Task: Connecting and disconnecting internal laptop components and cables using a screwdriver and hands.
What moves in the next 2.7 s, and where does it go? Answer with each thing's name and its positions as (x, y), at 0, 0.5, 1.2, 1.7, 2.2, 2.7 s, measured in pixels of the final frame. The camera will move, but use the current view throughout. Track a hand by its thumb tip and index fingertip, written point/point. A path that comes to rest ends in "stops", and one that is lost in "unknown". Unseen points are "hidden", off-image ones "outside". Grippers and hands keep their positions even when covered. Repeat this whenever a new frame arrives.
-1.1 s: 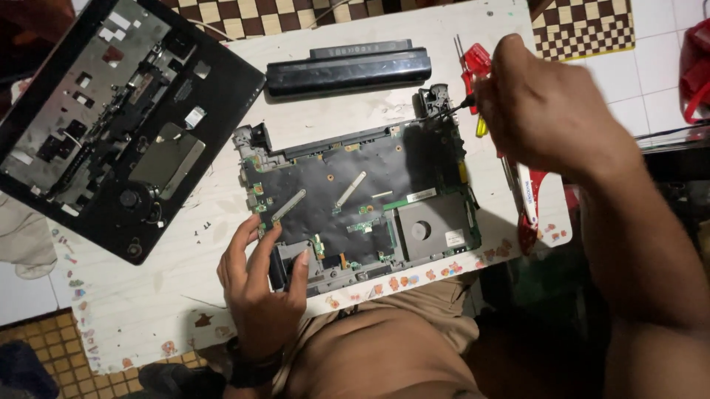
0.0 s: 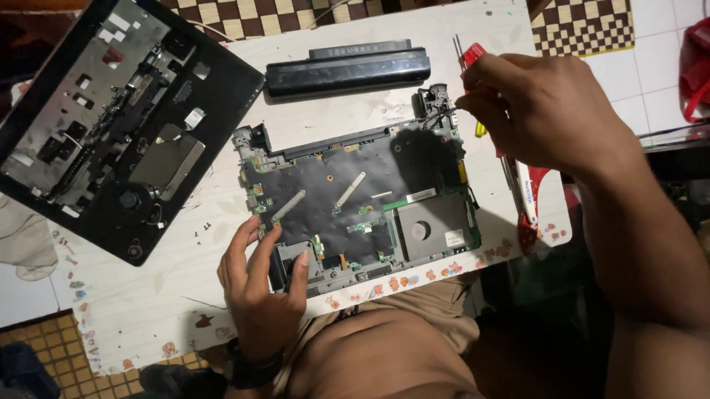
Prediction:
screwdriver with red and black handle: (466, 103) (472, 100) (470, 102) (472, 103) (472, 105) (549, 108)
right hand: (472, 98)/(475, 81) (492, 97)/(486, 84) (480, 102)/(488, 86) (479, 99)/(500, 86) (479, 99)/(500, 87) (567, 124)/(566, 122)

